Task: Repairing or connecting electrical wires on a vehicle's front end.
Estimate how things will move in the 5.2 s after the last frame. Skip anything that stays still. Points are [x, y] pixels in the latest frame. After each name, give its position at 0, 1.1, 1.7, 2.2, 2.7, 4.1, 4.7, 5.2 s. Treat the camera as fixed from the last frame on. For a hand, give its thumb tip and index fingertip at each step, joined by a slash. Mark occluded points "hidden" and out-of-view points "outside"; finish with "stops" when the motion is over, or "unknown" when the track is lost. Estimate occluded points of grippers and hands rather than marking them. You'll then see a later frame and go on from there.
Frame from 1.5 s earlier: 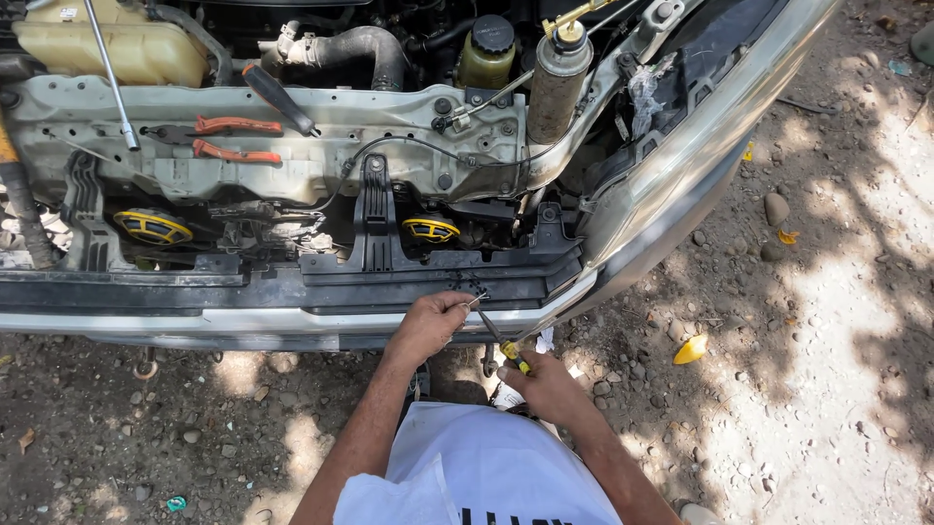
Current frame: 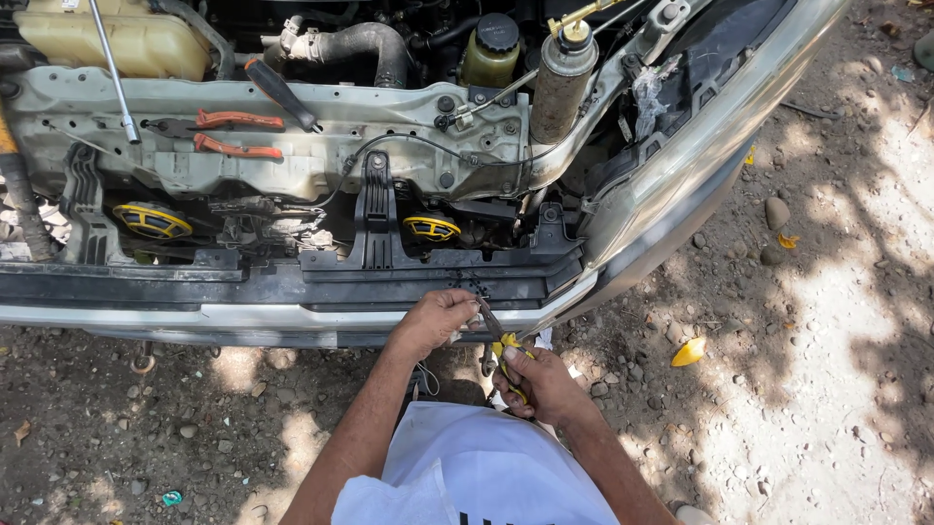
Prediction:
yellow-handled needle-nose pliers: [505, 347] [533, 347] [531, 344] [526, 346] [505, 342] [501, 333] stops
left hand: [476, 305]/[481, 305] [454, 301]/[459, 299] [454, 302]/[458, 299] [456, 302]/[459, 298] [457, 308]/[456, 310] [457, 305]/[459, 306] [469, 299]/[471, 298] [471, 293]/[477, 288]
right hand: [508, 345]/[509, 365] [543, 349]/[529, 373] [537, 348]/[526, 370] [530, 351]/[521, 373] [494, 358]/[506, 366] [491, 344]/[503, 370] [496, 350]/[510, 357] [501, 353]/[517, 355]

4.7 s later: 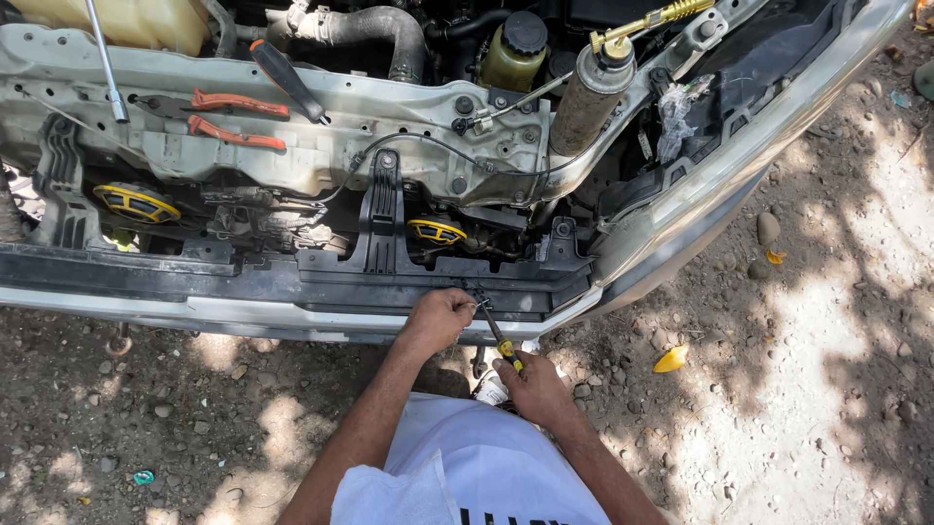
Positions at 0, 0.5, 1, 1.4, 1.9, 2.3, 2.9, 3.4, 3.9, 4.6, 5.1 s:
yellow-handled needle-nose pliers: [505, 347] [511, 349] [515, 356] [516, 361] [518, 365] [520, 368] [537, 385] [529, 368] [533, 362] [524, 350] [518, 343]
thin metal wire: [473, 305] [477, 302] [482, 303] [483, 311] [485, 310] [484, 310] [484, 324] [474, 318] [474, 320] [481, 321] [488, 338]
left hand: [472, 309]/[473, 306] [476, 305]/[481, 299] [479, 312]/[485, 305] [479, 320]/[485, 312] [481, 321]/[489, 312] [483, 317]/[492, 301] [489, 325]/[505, 311] [473, 315]/[484, 306] [470, 334]/[482, 333] [476, 334]/[485, 312] [477, 353]/[496, 331]
right hand: [497, 363]/[510, 369] [502, 368]/[518, 369] [505, 380]/[513, 375] [507, 388]/[514, 382] [506, 384]/[516, 390] [509, 395]/[514, 388] [540, 420]/[533, 431] [531, 378]/[535, 400] [525, 387]/[524, 383] [524, 376]/[514, 365] [519, 371]/[507, 367]

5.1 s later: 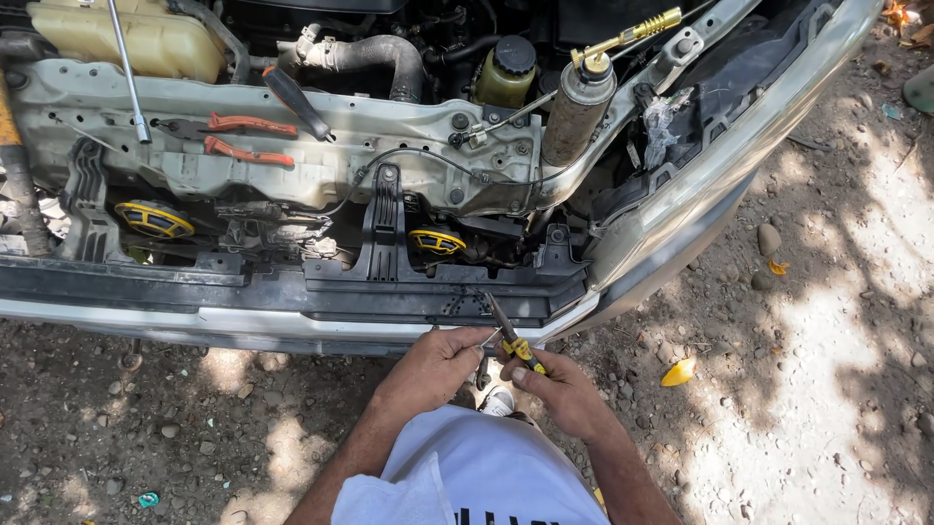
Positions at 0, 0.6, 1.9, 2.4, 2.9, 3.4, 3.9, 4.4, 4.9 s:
yellow-handled needle-nose pliers: [517, 346] [516, 350] [518, 367] [481, 378] [494, 380] [490, 382] [506, 381] [529, 368] [518, 382]
thin metal wire: [486, 340] [485, 347] [484, 393] [437, 396] [445, 383] [445, 384] [450, 379] [442, 339] [467, 334]
left hand: [475, 354]/[494, 334] [473, 362]/[496, 341] [496, 359]/[509, 347] [453, 364]/[467, 358] [456, 355]/[474, 350] [455, 358]/[464, 358] [468, 346]/[478, 347] [453, 317]/[465, 319] [472, 325]/[477, 317]
right hand: [518, 373]/[506, 370] [515, 380]/[503, 368] [495, 390]/[498, 360] [472, 397]/[475, 370] [482, 401]/[481, 383] [481, 401]/[483, 384] [504, 398]/[508, 360] [523, 383]/[525, 355] [515, 393]/[508, 403]

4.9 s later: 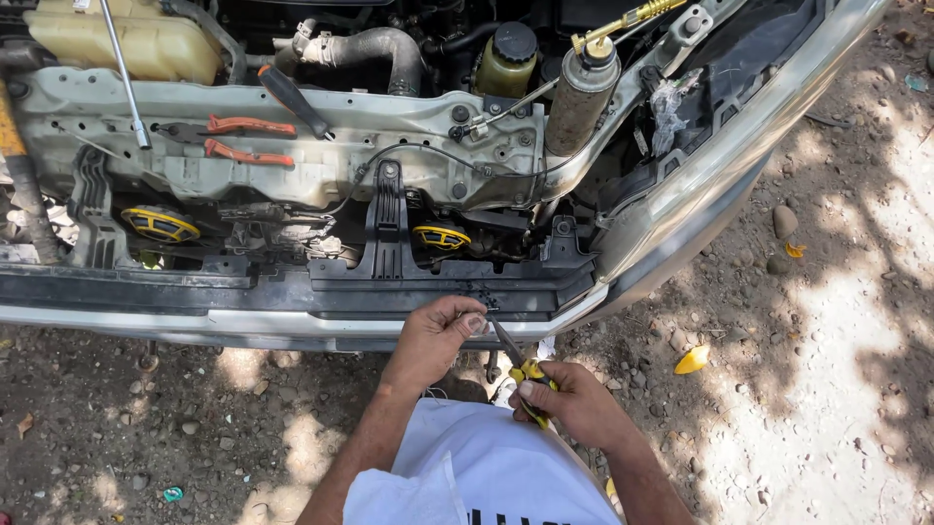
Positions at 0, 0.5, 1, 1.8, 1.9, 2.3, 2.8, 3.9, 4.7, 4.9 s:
yellow-handled needle-nose pliers: [527, 375] [524, 377] [519, 375] [527, 371] [527, 371] [522, 369] [520, 370] [523, 341] stops
left hand: [479, 318]/[484, 310] [480, 321]/[487, 313] [477, 318]/[482, 310] [481, 339]/[498, 332] [484, 338]/[498, 336] [477, 323]/[492, 323] [477, 327]/[492, 327] [482, 326]/[480, 309] [484, 323]/[482, 300] [485, 322]/[482, 301]
right hand: [524, 386]/[518, 396] [519, 385]/[515, 403] [518, 382]/[511, 403] [515, 382]/[523, 383] [516, 381]/[524, 382] [510, 382]/[517, 388] [510, 381]/[520, 389] [519, 350]/[528, 346] stops

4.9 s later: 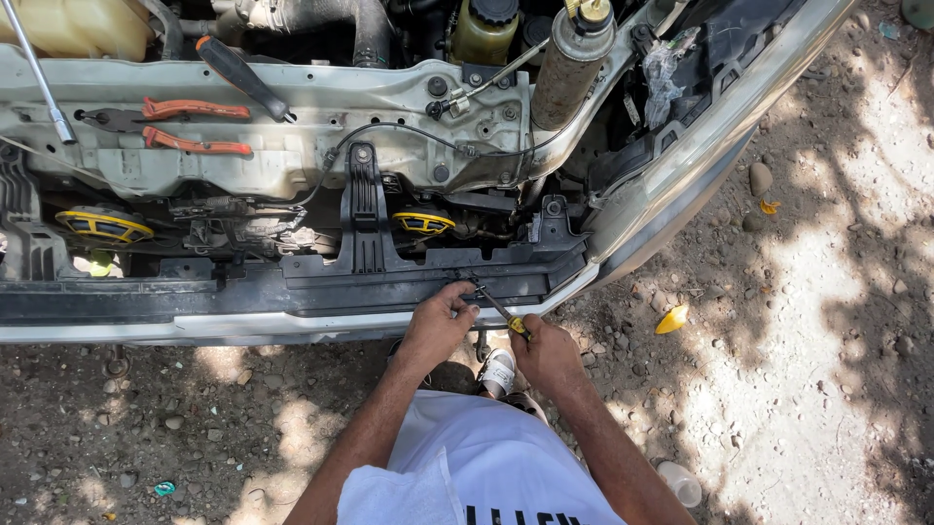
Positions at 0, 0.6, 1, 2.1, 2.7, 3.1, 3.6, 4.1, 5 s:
yellow-handled needle-nose pliers: [515, 322] [515, 322] [517, 324] [509, 329] [513, 327] [531, 351] [536, 349] [536, 360] [527, 347]
thin metal wire: [467, 299] [468, 299] [469, 302] [467, 305] [467, 297] [475, 322] [481, 319] [494, 327] [490, 322]
left hand: [475, 310]/[471, 287] [478, 310]/[470, 290] [480, 312]/[472, 291] [477, 310]/[475, 294] [472, 299]/[474, 287] [487, 323]/[499, 301] [497, 329]/[506, 313] [505, 341]/[518, 324] [520, 329]/[511, 320]
right hand: [514, 333]/[524, 332] [513, 333]/[521, 330] [515, 333]/[521, 329] [506, 340]/[512, 332] [508, 342]/[511, 346] [528, 369]/[522, 372] [527, 363]/[531, 360] [525, 380]/[520, 379] [511, 361]/[509, 358]

